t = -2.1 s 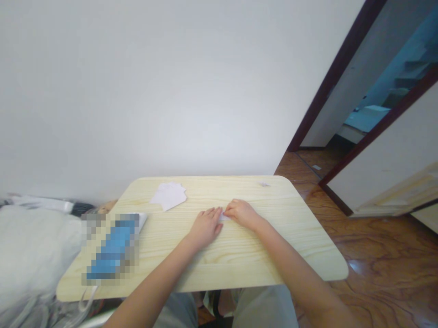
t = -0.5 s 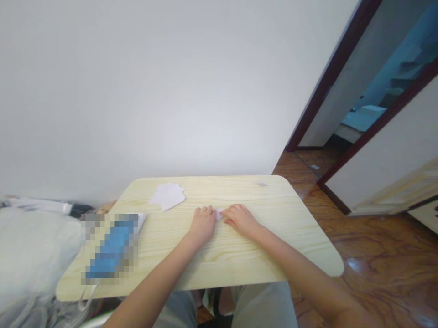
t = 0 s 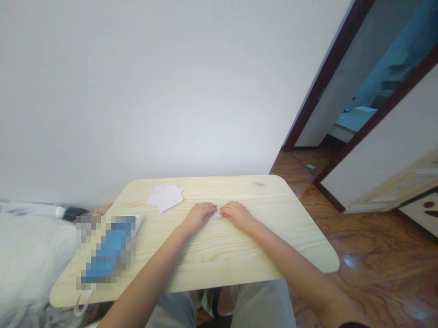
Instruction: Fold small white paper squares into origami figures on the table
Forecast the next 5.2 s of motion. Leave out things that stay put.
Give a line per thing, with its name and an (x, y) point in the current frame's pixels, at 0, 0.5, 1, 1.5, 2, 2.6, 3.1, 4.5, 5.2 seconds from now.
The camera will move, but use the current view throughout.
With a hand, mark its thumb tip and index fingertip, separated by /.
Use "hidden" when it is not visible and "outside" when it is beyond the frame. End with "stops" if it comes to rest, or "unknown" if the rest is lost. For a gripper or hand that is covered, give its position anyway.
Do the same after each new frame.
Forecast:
left hand: (214, 213)/(220, 212) (215, 217)/(221, 214) (216, 216)/(221, 212) (216, 218)/(220, 211) (217, 217)/(221, 212) (216, 219)/(220, 212) (216, 219)/(218, 218) (218, 234)/(217, 220) (215, 229)/(216, 219)
right hand: (223, 215)/(220, 215) (221, 211)/(220, 211) (220, 210)/(223, 210) (219, 210)/(223, 211) (220, 210)/(223, 211) (220, 209)/(224, 207) (220, 210)/(221, 207) (218, 207)/(220, 204) (219, 211)/(217, 210)

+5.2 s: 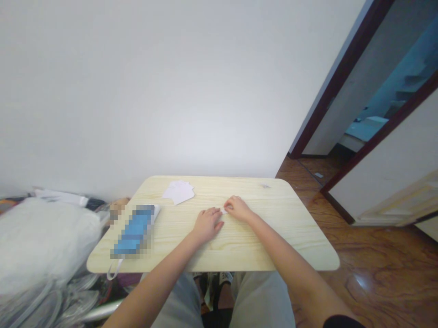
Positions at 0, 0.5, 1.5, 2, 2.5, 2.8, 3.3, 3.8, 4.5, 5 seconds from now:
small white folded paper square: (223, 210) (231, 215) (228, 210) (227, 209) (226, 208) (225, 209) (226, 203) (226, 202) (225, 201) (225, 207)
left hand: (223, 223)/(224, 214) (223, 217)/(221, 209) (227, 210)/(225, 209) (225, 209)/(225, 204) (225, 207)/(226, 208) (223, 205)/(225, 205) (226, 208)/(221, 200) (222, 205)/(223, 203) (219, 202)/(218, 200) (221, 204)/(223, 203)
right hand: (226, 208)/(225, 208) (233, 210)/(229, 210) (233, 213)/(231, 206) (231, 212)/(229, 210) (227, 209)/(227, 212) (227, 210)/(225, 212) (230, 204)/(229, 207) (226, 209)/(231, 199) (230, 205)/(230, 207) (230, 207)/(231, 209)

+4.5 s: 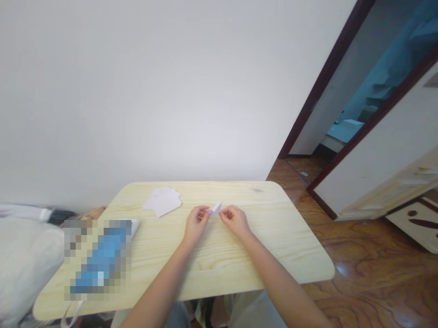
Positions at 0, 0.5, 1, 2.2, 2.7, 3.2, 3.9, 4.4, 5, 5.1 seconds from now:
small white folded paper square: (216, 210) (215, 216) (214, 212) (216, 215) (216, 213) (218, 219) (215, 214) (214, 211) (213, 205) (213, 206)
left hand: (209, 211)/(208, 209) (211, 214)/(213, 212) (210, 213)/(212, 210) (214, 217)/(210, 218) (213, 217)/(212, 213) (213, 218)/(211, 216) (211, 213)/(206, 216) (211, 213)/(212, 212) (208, 211)/(209, 211) (208, 211)/(209, 210)

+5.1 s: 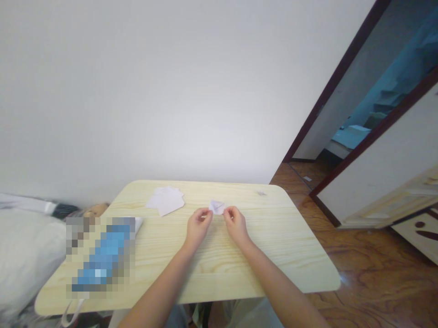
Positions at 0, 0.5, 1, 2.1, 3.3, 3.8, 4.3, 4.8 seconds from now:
left hand: (212, 212)/(212, 211) (216, 214)/(217, 213) (215, 218)/(215, 214) (213, 213)/(213, 205) (210, 210)/(210, 213) (207, 212)/(211, 205) (203, 215)/(212, 206) (209, 212)/(212, 207)
right hand: (226, 210)/(225, 213) (226, 209)/(225, 205) (225, 217)/(220, 211) (223, 211)/(220, 211) (224, 210)/(224, 207) (225, 208)/(230, 207) (224, 196)/(214, 205) (215, 212)/(214, 210)

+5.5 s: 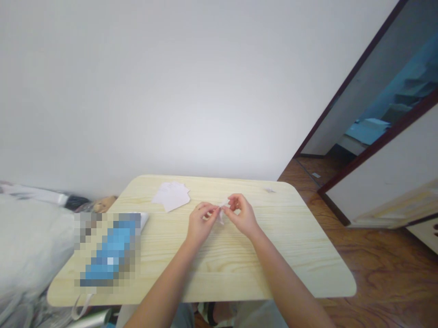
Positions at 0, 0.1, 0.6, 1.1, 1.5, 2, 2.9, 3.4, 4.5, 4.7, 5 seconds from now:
small white folded paper square: (222, 212) (223, 214) (227, 221) (234, 218) (224, 208) stops
left hand: (218, 210)/(220, 211) (219, 211)/(220, 211) (221, 217)/(230, 214) (226, 220)/(228, 215) (220, 213)/(220, 206) (222, 215)/(221, 208) (221, 214)/(221, 209) (220, 214)/(221, 212) stops
right hand: (225, 207)/(225, 199) (226, 208)/(224, 200) (231, 204)/(232, 206) (231, 200)/(228, 198) (226, 210)/(223, 212) (226, 211)/(226, 215) (229, 208)/(229, 206) (229, 211)/(228, 207) (230, 212)/(229, 214) (226, 215)/(226, 212) (227, 214)/(226, 216)

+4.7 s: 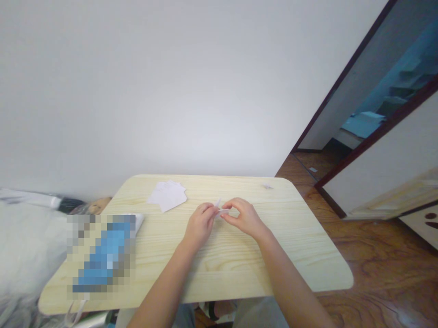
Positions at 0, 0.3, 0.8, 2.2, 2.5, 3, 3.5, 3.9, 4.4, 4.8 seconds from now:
left hand: (214, 213)/(221, 211) (215, 214)/(221, 213) (216, 213)/(219, 212) (220, 214)/(221, 213) (219, 213)/(221, 213) (220, 214)/(221, 214) (220, 214)/(221, 214) (219, 214)/(219, 216) (210, 205)/(210, 205) (210, 207)/(208, 205)
right hand: (223, 214)/(223, 211) (224, 213)/(223, 214) (234, 208)/(233, 201) (225, 215)/(225, 214) (225, 216)/(226, 214) (226, 214)/(226, 215) (227, 213)/(227, 215) (228, 213)/(228, 214) (223, 214)/(223, 210) (220, 210)/(218, 210)

